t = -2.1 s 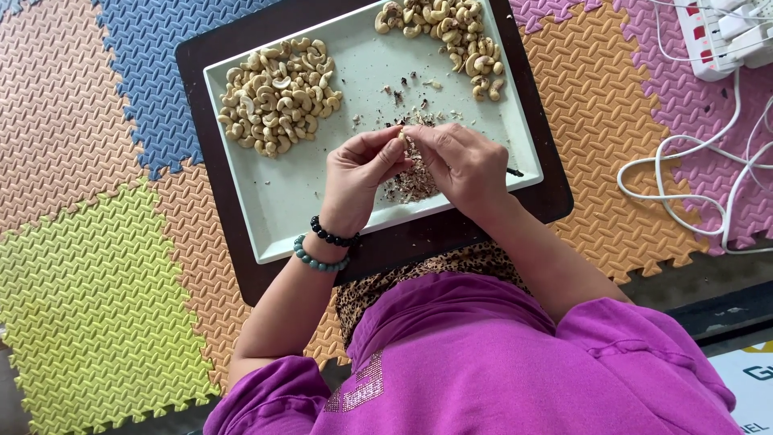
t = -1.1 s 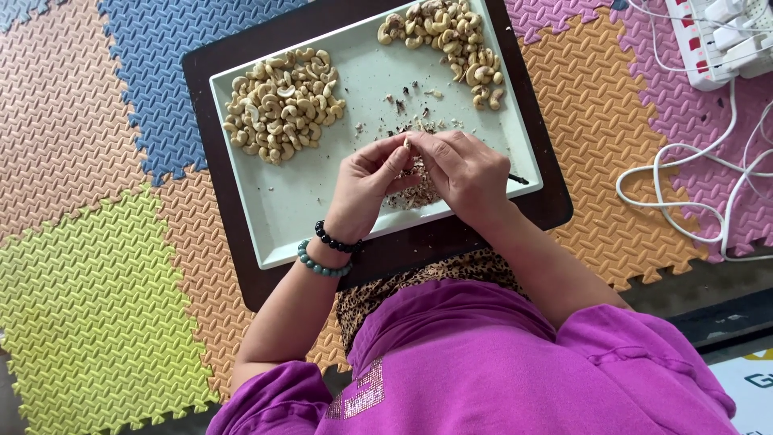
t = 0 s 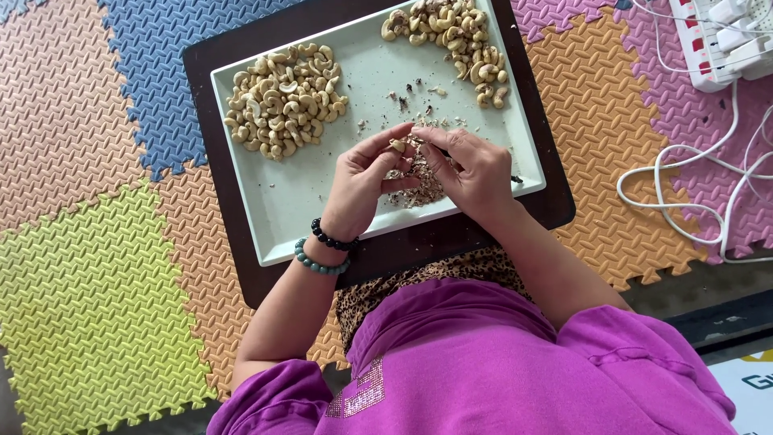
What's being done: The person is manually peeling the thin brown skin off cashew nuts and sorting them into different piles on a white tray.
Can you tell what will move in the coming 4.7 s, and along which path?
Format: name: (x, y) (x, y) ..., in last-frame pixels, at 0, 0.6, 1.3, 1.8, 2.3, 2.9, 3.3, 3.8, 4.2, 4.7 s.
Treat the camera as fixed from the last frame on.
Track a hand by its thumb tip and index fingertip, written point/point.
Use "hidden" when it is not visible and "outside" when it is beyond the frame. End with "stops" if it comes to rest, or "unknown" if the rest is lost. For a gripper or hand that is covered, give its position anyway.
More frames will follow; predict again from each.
small black-handled peeling knife: (461, 161) (462, 163) (472, 146) (476, 144) (461, 160) (457, 162) (461, 159) (462, 157) (458, 159) (467, 154)
cashew nut: hidden hidden (386, 54) (393, 66) (404, 139) (404, 147) (404, 145) (404, 138) stops
left hand: (399, 148)/(407, 123) (335, 61)/(339, 49) (382, 53)/(375, 58) (397, 68)/(400, 45) (395, 142)/(400, 130) (393, 144)/(399, 136) (394, 144)/(400, 136) (393, 140)/(398, 128) (401, 149)/(401, 128) (398, 147)/(398, 130)
right hand: (423, 146)/(416, 131) (413, 160)/(404, 150) (442, 128)/(440, 111) (448, 127)/(446, 108) (420, 148)/(415, 128) (413, 157)/(408, 138) (420, 153)/(407, 133) (422, 149)/(413, 128) (415, 149)/(409, 125) (422, 145)/(408, 128)

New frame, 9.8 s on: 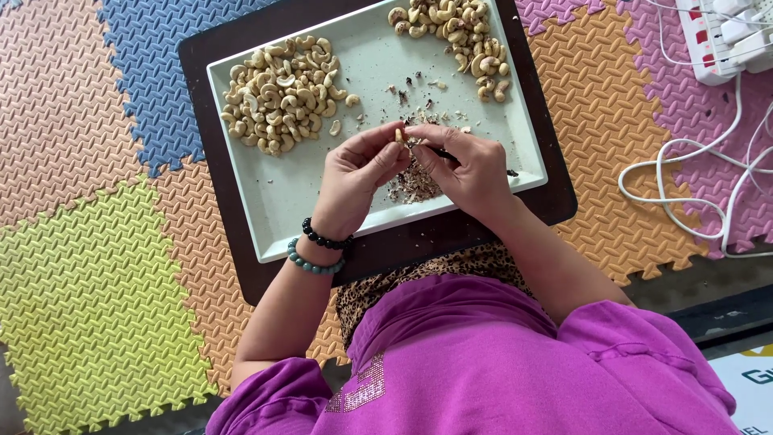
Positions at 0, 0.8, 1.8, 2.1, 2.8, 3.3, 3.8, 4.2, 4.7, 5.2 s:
left hand: (396, 146)/(395, 126) (403, 150)/(394, 127) (410, 153)/(399, 131) (337, 104)/(335, 92) (401, 30)/(401, 31) (401, 137)/(403, 114) (406, 149)/(401, 120) (405, 149)/(403, 126) (400, 145)/(402, 122) (399, 147)/(396, 121)
right hand: (413, 146)/(411, 128) (418, 144)/(413, 121) (424, 140)/(415, 128) (420, 143)/(412, 136) (426, 148)/(417, 129) (421, 139)/(416, 129) (413, 142)/(408, 127) (416, 144)/(407, 136) (426, 137)/(416, 124) (414, 143)/(404, 127)

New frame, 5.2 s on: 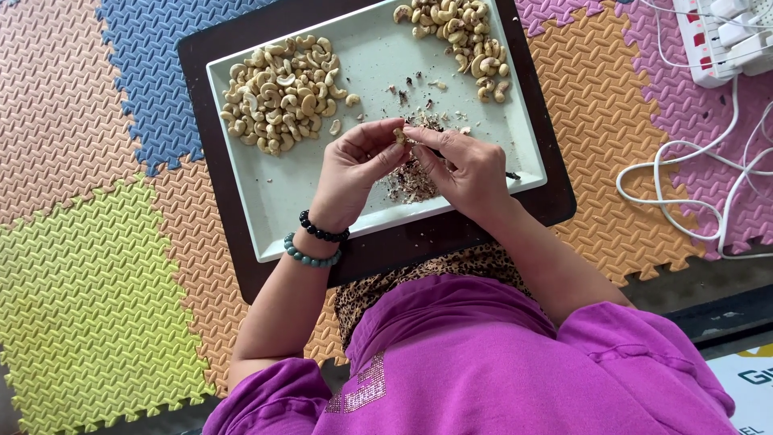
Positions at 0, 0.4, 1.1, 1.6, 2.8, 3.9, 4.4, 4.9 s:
left hand: (399, 149)/(396, 122) (402, 150)/(399, 128) (406, 153)/(401, 133) (407, 153)/(401, 138) (398, 143)/(393, 126) (407, 156)/(400, 127) stops

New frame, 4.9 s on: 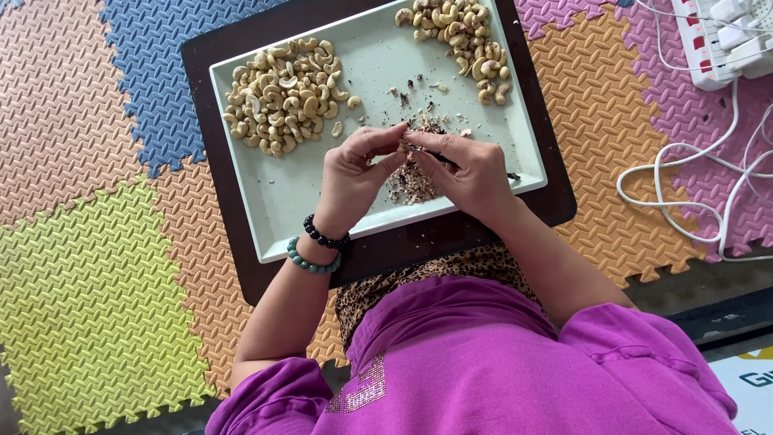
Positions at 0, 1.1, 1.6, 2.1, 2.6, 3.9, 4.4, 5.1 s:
left hand: (406, 155)/(402, 126) (403, 150)/(400, 126) (398, 146)/(404, 134) (402, 146)/(405, 126) (393, 143)/(401, 128) (403, 148)/(402, 129) stops

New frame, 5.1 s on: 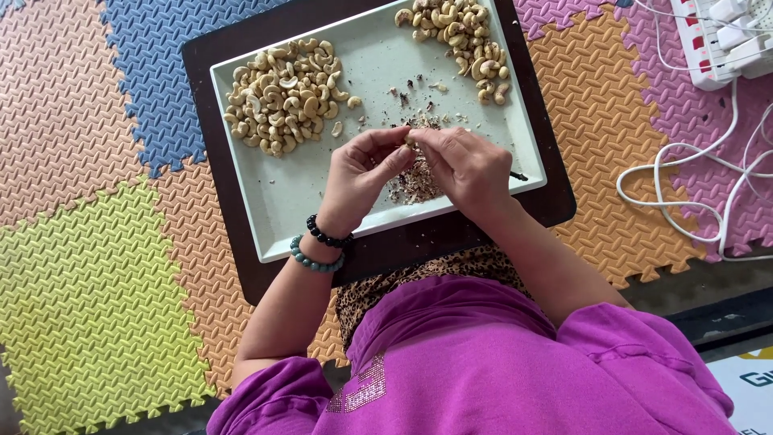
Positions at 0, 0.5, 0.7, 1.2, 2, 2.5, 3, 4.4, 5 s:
left hand: (407, 150)/(406, 129) (406, 153)/(404, 131) (405, 150)/(404, 128) (402, 148)/(403, 126) (396, 144)/(398, 126) (404, 150)/(401, 127) (412, 156)/(404, 135) (409, 155)/(400, 131) (392, 137)/(401, 125)

